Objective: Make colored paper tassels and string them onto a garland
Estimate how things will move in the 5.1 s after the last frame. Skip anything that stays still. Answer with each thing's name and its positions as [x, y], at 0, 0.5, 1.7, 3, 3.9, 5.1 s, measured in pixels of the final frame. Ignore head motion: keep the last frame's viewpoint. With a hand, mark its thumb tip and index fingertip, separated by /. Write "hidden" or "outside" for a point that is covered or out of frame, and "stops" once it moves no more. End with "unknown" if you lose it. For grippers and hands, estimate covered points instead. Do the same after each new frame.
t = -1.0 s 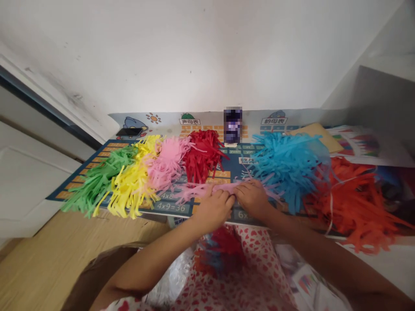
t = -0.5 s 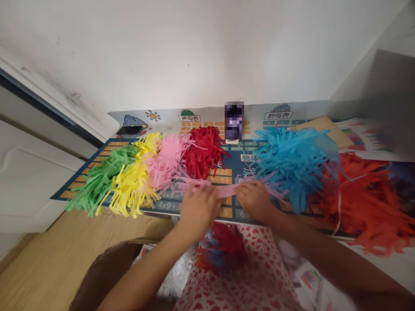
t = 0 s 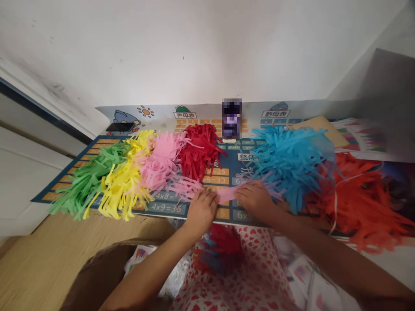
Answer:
left hand: [217, 202]/[220, 197] [210, 199]/[211, 200] [219, 201]/[220, 196] [208, 197]/[206, 200] [212, 199]/[216, 195] [214, 201]/[217, 199]

